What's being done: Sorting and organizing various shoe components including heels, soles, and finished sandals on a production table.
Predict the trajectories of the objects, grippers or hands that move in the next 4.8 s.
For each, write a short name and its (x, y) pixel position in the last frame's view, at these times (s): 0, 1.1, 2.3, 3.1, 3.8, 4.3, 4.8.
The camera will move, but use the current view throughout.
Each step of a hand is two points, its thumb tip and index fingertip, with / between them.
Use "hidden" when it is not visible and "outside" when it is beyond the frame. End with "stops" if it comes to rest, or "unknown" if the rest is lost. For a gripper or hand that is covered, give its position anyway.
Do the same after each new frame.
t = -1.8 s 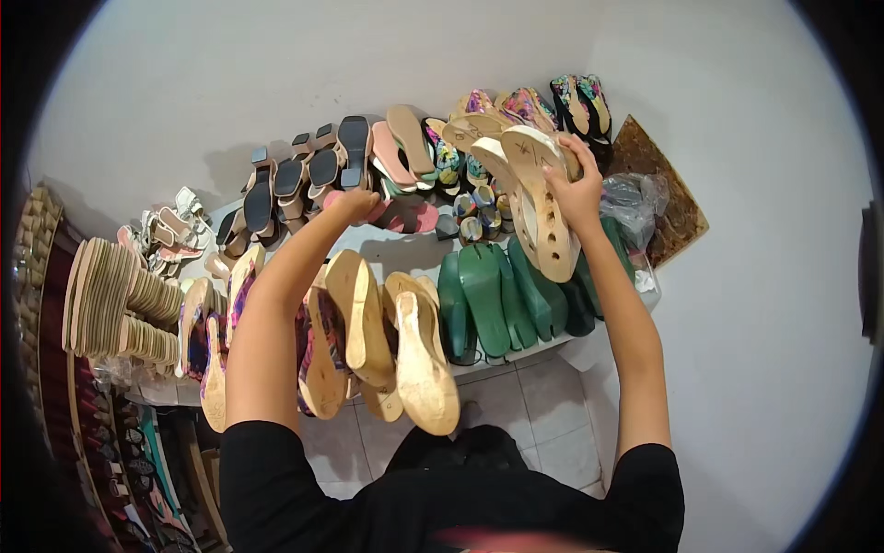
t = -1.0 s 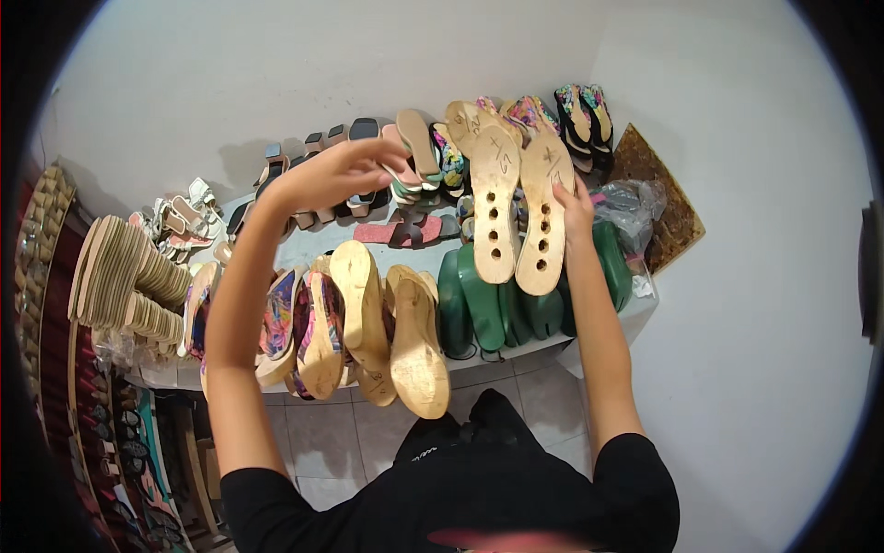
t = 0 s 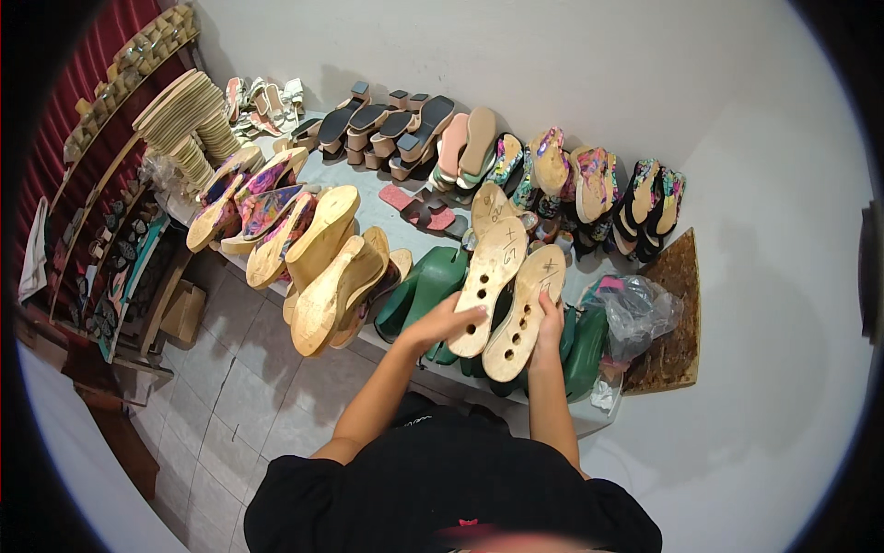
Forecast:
wooden wedge sole with holes: (486, 283) (487, 273) (471, 257) (477, 272) (478, 261) (463, 242) (468, 268)
wooden wedge sole with holes: (525, 312) (519, 308) (511, 290) (525, 285) (525, 278) (531, 274) (584, 245)
plain wooden wedge sole: (490, 207) (499, 206) hidden hidden hidden (485, 237) (485, 237)
left hand: (481, 308)/(478, 300) (488, 298)/(475, 288) (464, 282)/(463, 269) (482, 292)/(480, 272) (484, 273)/(479, 265) (467, 264)/(445, 253) (453, 260)/(473, 266)
right hand: (543, 290)/(545, 283) (538, 288)/(547, 284) (558, 260)/(556, 249) (523, 274)/(520, 261) (520, 266)/(529, 257) (531, 264)/(553, 261) (594, 246)/(602, 231)

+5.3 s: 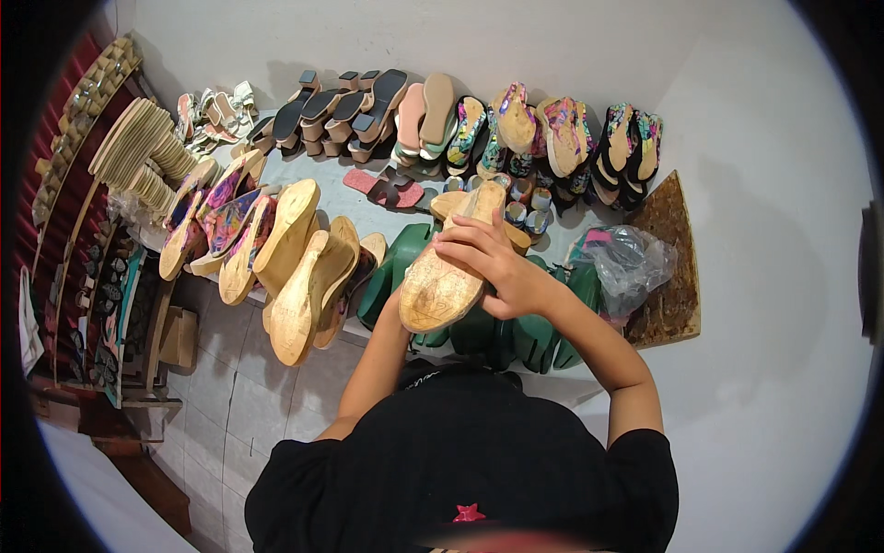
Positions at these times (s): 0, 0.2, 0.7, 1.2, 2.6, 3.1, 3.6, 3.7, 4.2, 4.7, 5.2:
wooden wedge sole with holes: (487, 223) (506, 215) (464, 202) (465, 147) hidden hidden hidden hidden hidden hidden hidden
wooden wedge sole with holes: (452, 263) (454, 278) (472, 264) (481, 185) (472, 106) stops
plain wooden wedge sole: (453, 207) (453, 207) (453, 207) hidden (473, 216) (594, 134) (595, 125) stops
left hand: (446, 226)/(477, 227) (450, 230)/(487, 229) (456, 223)/(492, 219) (458, 159)/(468, 173) (448, 112)/(440, 122) (524, 161)/(501, 132) (566, 182)/(569, 133) (563, 182)/(567, 132) (568, 182)/(561, 134) (525, 212)/(509, 189) (445, 308)/(439, 306)
right hand: (486, 281)/(439, 253) (489, 293)/(438, 270) (508, 288)/(470, 248) (496, 177)/(483, 172) (502, 242)/(508, 224) (600, 143)/(615, 140) (598, 127)/(612, 127) (594, 135)/(612, 128) (593, 142)/(619, 135) (541, 197)/(558, 182) (479, 264)/(486, 244)

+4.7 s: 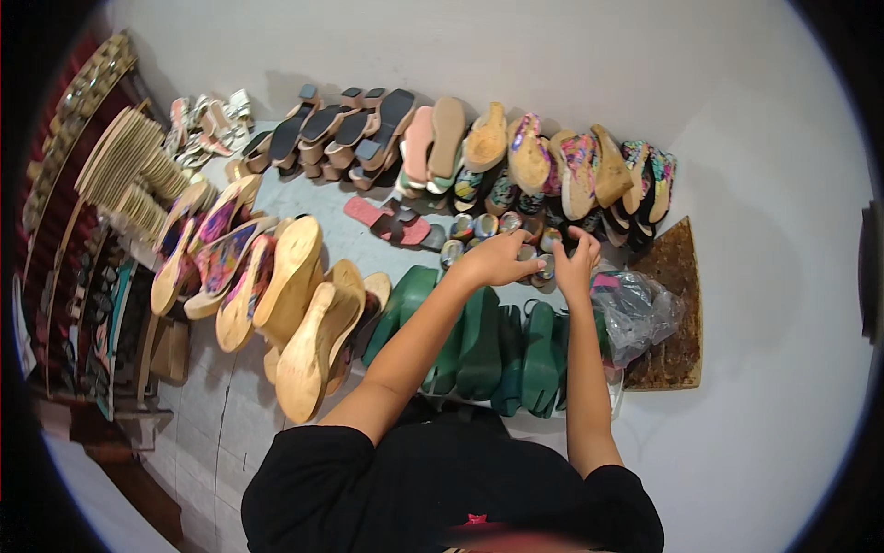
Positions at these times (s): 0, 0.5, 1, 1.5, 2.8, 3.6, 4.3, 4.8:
pink flat sandal with dark straps: (388, 221) (388, 221) (388, 221) (387, 221) (450, 128) stops
left hand: (541, 269)/(524, 238) (459, 372)/(450, 364) (307, 424)/(324, 417) (202, 334)/(217, 329) (203, 346)/(215, 339) (195, 355)/(207, 345) (104, 389)/(104, 390) (94, 293)/(102, 304)
right hand: (554, 245)/(572, 230) (489, 314)/(496, 293) (398, 244)/(402, 221) (396, 226)/(397, 224) (415, 154)/(428, 137) (408, 182)/(407, 164) (198, 219)/(208, 195) (199, 157)/(217, 147)

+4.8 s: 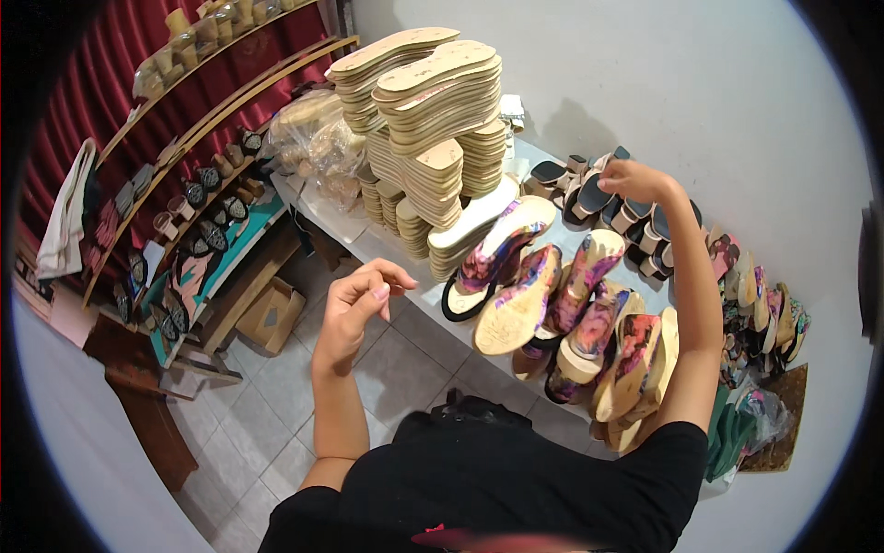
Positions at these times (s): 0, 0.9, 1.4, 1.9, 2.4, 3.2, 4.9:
beige block-heel sandal with black sole: (546, 177) (545, 158) (558, 156) stops
bunch of tan insoles: (523, 194) (523, 194) (523, 194) (523, 194) (522, 204) (519, 199) (575, 131)
left hand: (385, 290)/(387, 313) (477, 242)/(482, 245) (496, 271)/(517, 253) (496, 275)/(515, 255) unknown
right hand: (599, 184)/(603, 182) (544, 191)/(541, 176) (537, 192)/(534, 188) (537, 197)/(540, 198) (520, 224)/(534, 238) (514, 214)/(520, 225) (598, 177)/(615, 169)

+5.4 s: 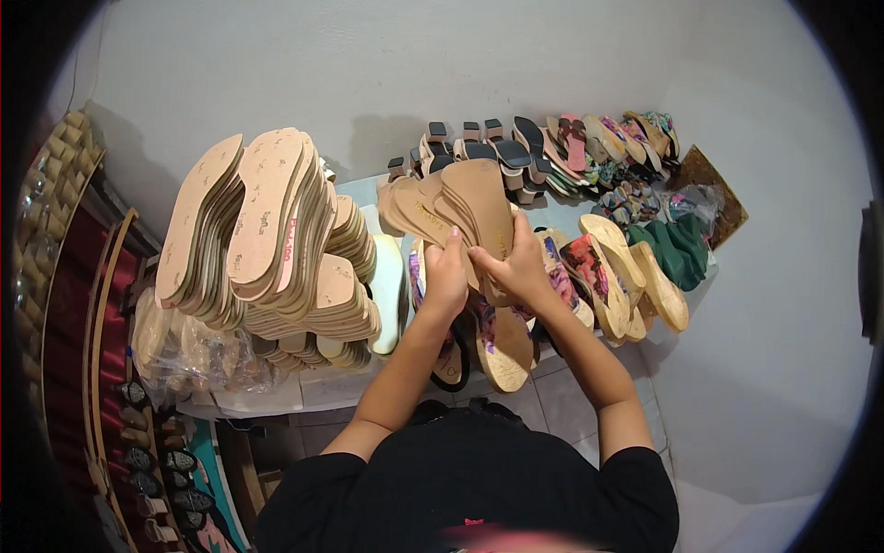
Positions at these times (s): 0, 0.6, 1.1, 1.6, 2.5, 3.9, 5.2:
bunch of tan insoles: (459, 214) (487, 231) (477, 239) (493, 232) (477, 275) (489, 257) (495, 268)
left hand: (454, 226)/(467, 218) (446, 223)/(457, 208) (456, 228)/(478, 223) (455, 233)/(492, 227) (458, 249)/(496, 255) (420, 225)/(460, 204) (463, 226)/(508, 228)
right hand: (474, 252)/(501, 221) (512, 227)/(515, 215) (525, 222)/(522, 218) (526, 190)/(512, 176) (507, 222)/(484, 213) (506, 256)/(502, 244) (497, 227)/(502, 193)

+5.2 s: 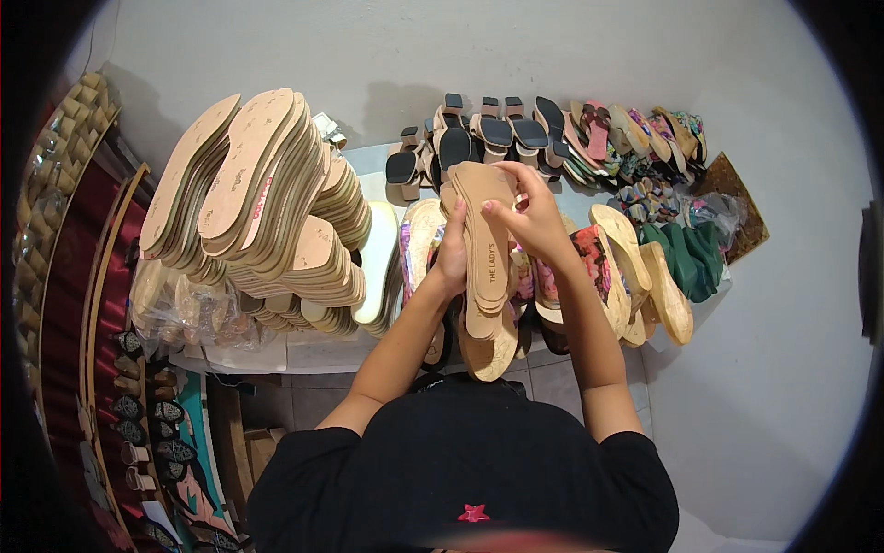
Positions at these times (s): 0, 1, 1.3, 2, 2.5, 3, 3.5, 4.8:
bunch of tan insoles: (482, 246) (481, 255) (474, 255) (473, 262) (474, 256) (468, 247) (483, 248) (469, 220)
left hand: (456, 197)/(506, 206) (455, 202)/(499, 207) (437, 196)/(487, 196) (436, 196)/(499, 204) (440, 198)/(493, 208) (422, 194)/(475, 205) (433, 199)/(492, 194) (459, 206)/(470, 202)
right hand: (492, 203)/(502, 168) (495, 223)/(506, 202) (499, 232)/(510, 230) (486, 236)/(498, 216) (489, 230)/(490, 193) (509, 230)/(508, 200) (481, 215)/(483, 173) (478, 255)/(489, 225)

